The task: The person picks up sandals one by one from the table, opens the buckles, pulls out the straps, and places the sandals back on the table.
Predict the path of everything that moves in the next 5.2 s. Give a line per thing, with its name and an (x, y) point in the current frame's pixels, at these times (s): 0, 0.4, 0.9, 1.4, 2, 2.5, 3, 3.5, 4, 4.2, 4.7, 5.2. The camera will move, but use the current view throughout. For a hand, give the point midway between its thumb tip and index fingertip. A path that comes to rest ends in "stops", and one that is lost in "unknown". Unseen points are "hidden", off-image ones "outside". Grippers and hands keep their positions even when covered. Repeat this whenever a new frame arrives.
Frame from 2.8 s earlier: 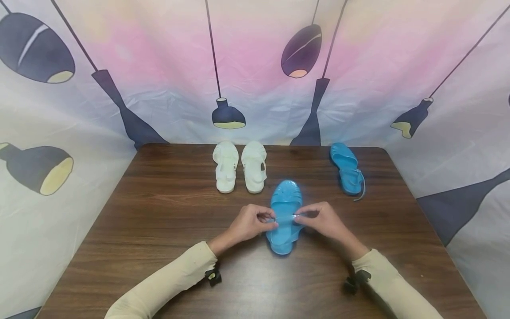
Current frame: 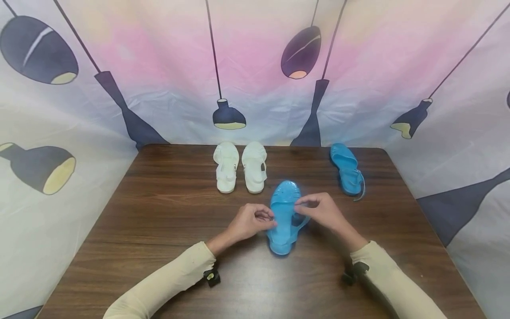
blue jelly sandal: (284, 217) (284, 217) (283, 217) (284, 217) (285, 217) (285, 217) (289, 215) (294, 209) (303, 190) (307, 184) (315, 169) (319, 167)
left hand: (269, 222) (270, 221) (269, 220) (267, 221) (270, 224) (270, 225) (276, 222) (282, 217) (291, 197) (294, 189) (302, 175) (309, 171)
right hand: (288, 207) (279, 201) (285, 196) (297, 215) (289, 227) (288, 227) (293, 223) (298, 217) (308, 196) (313, 187) (327, 171) (353, 168)

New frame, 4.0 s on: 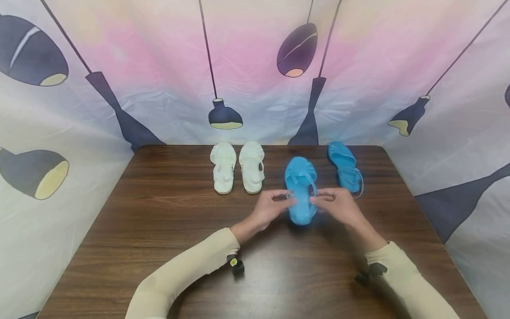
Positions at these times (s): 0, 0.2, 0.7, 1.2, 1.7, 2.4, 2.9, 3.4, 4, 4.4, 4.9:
blue jelly sandal: (301, 191) (305, 184) (313, 169) (317, 166) stops
blue jelly sandal: (345, 167) (345, 167) (345, 167) (345, 167) (345, 167) (345, 167) (346, 167) (348, 168) (348, 161) (335, 162) (312, 168)
left hand: (289, 197) (292, 189) (300, 175) (307, 170) (309, 170) (311, 168) (309, 168) (312, 161) (335, 156) (330, 159) (306, 170)
right hand: (307, 196) (311, 187) (325, 171) (351, 166) (352, 169) (351, 169) (352, 169) (357, 167) (358, 162) (343, 162) (318, 174)

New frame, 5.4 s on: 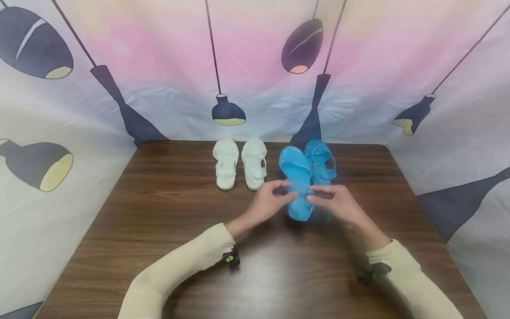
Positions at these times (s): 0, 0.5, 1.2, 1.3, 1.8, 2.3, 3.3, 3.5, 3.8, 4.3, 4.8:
blue jelly sandal: (298, 183) (289, 202) (284, 213) stops
left hand: (290, 189) (280, 210) (275, 222) (274, 223) (270, 222) (286, 218) (286, 228) stops
right hand: (302, 194) (293, 213) (287, 223) (287, 224) (286, 227) (291, 227) stops

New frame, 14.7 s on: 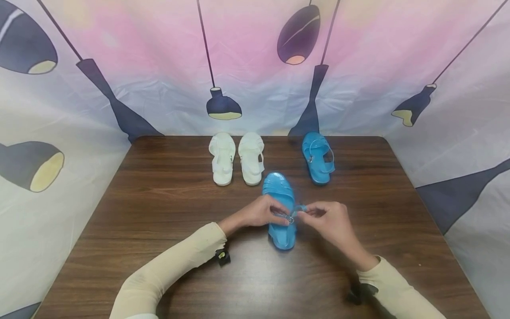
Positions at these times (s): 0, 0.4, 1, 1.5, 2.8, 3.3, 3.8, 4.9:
left hand: (284, 221) (284, 221) (284, 221) (284, 221) (278, 218) (278, 217) (270, 212) (280, 215)
right hand: (294, 216) (304, 214) (309, 220) (304, 224) (279, 219) stops

